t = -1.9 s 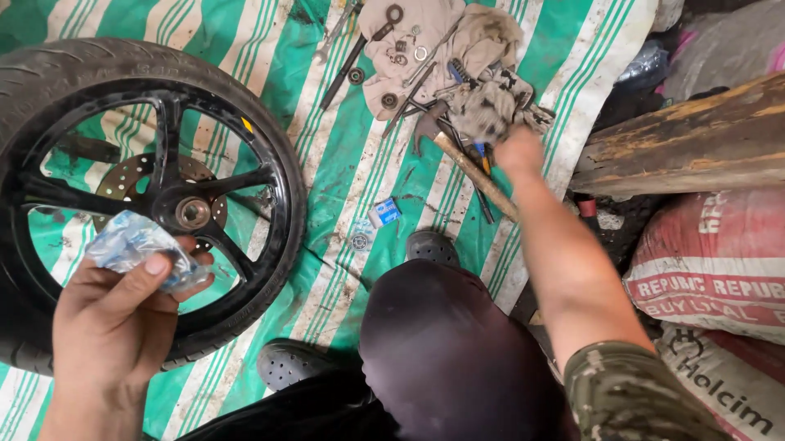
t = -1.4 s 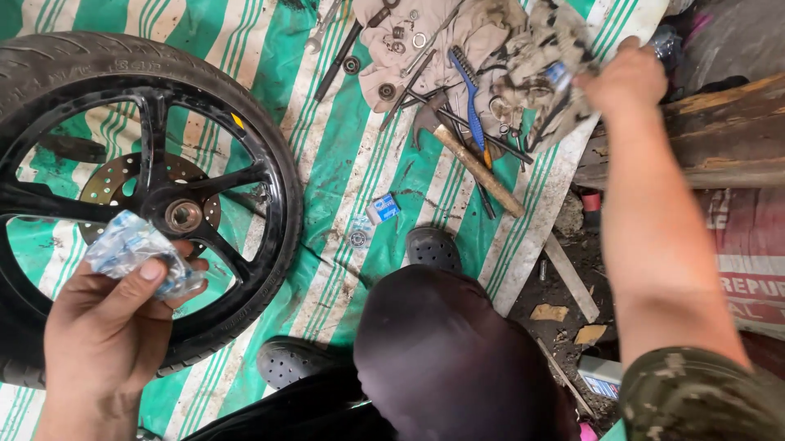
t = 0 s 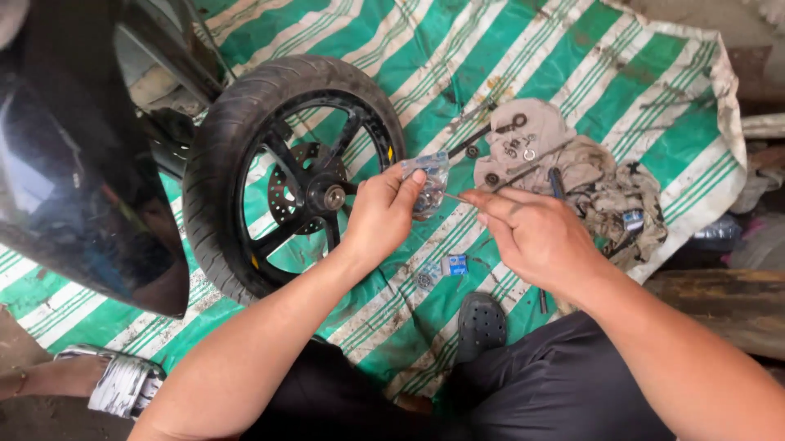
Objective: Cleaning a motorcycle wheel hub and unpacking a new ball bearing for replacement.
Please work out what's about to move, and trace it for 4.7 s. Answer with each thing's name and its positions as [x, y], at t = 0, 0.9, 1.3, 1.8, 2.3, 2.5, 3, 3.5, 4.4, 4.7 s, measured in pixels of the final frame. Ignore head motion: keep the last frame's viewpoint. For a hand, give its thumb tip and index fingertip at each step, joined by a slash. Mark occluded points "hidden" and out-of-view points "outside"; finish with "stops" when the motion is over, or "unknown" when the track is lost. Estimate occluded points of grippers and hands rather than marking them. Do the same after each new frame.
clear plastic bearing wrapper: [424, 181] [408, 192] [388, 188] [532, 253] [522, 264] [509, 274] [476, 237] [423, 178] [415, 207] [421, 215]
steel ball bearing: [427, 198] [410, 206] [390, 205] [468, 244] [520, 269] [506, 280] [473, 245] [422, 189] [409, 222] [417, 227]
small yellow-handled screwdriver: [476, 203] [693, 134] [621, 200] [563, 254] [544, 275] [541, 279] [592, 272] [570, 177] [449, 218] [450, 217]
dirty rag with black cross pattern: [623, 214] [623, 214] [615, 222] [569, 226] [565, 233] [565, 233] [559, 240] [574, 252] stops
left hand: [422, 173]/[433, 190] [401, 187]/[414, 184] [398, 182]/[390, 186] [547, 232]/[538, 249] [530, 240]/[517, 252] [522, 252]/[509, 257] [512, 256]/[494, 261] [421, 161]/[424, 172] [404, 202]/[419, 190] [411, 210]/[428, 198]
right hand: [485, 216]/[463, 198] [655, 138]/[658, 140] [637, 240]/[655, 242] [544, 255]/[547, 247] [539, 279]/[535, 289] [537, 283]/[533, 294] [591, 284]/[594, 290] [558, 192]/[553, 183] [460, 221]/[467, 226] [460, 218]/[473, 224]

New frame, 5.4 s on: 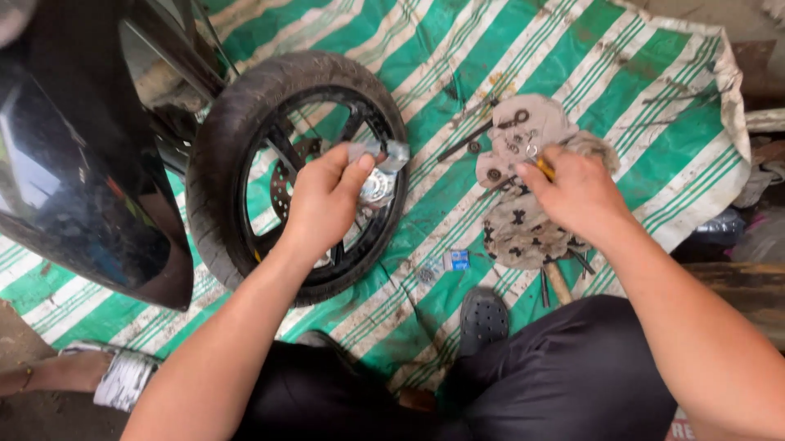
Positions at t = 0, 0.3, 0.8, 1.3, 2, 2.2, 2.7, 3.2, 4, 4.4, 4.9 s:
clear plastic bearing wrapper: [379, 169] [421, 195] [418, 186] [405, 164] [422, 177] [414, 200] hidden hidden [498, 279] stops
steel ball bearing: [375, 187] [416, 208] [419, 198] [433, 162] [476, 151] [499, 147] [503, 147] [467, 197] [456, 205] [462, 209] [452, 191]
small yellow-handled screwdriver: [542, 165] [495, 164] [456, 168] [486, 160] [519, 156] [545, 153] [554, 153] [521, 181] [519, 215] [526, 217] [537, 207]
left hand: [375, 160]/[380, 168] [423, 212]/[421, 188] [407, 169]/[411, 175] [385, 143]/[382, 146] [378, 160]/[378, 159] [410, 196]/[405, 201] [494, 264]/[475, 235] [475, 234]/[461, 159] [470, 237]/[452, 181] [471, 238]/[464, 179] [428, 189]/[467, 166]
right hand: [523, 171]/[542, 178] [467, 192]/[459, 158] [433, 189]/[441, 184] [455, 172]/[471, 170] [484, 155]/[497, 137] [508, 151]/[521, 133] [520, 154]/[529, 130] [489, 188]/[487, 164] [499, 210]/[482, 187] [506, 214]/[487, 186] [490, 219]/[490, 180]

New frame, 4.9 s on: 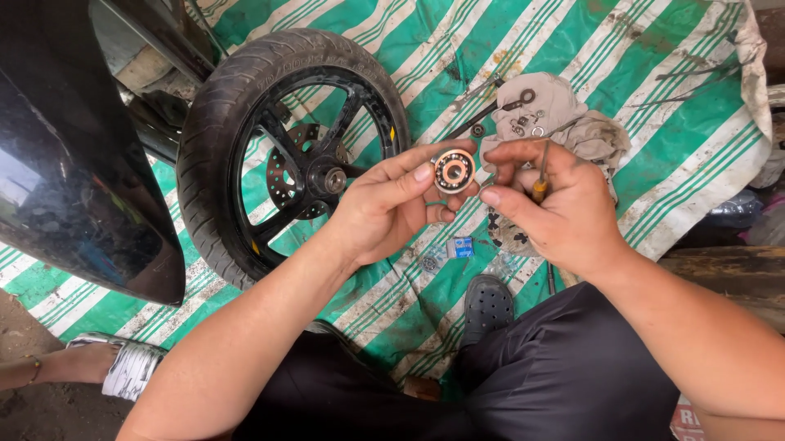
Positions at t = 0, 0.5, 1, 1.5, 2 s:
steel ball bearing: [454, 170] [478, 214] [488, 205] [488, 205] [490, 197]
small yellow-handled screwdriver: [541, 186] [521, 198] [531, 191] [531, 192] [533, 184]
left hand: [429, 168]/[468, 145] [455, 202]/[473, 219] [471, 233]/[491, 211] [471, 223]/[498, 197] [478, 209]/[502, 184]
right hand: [492, 200]/[493, 159] [483, 228]/[481, 217] [495, 213]/[492, 203] [497, 215]/[492, 202] [497, 201]/[492, 190]

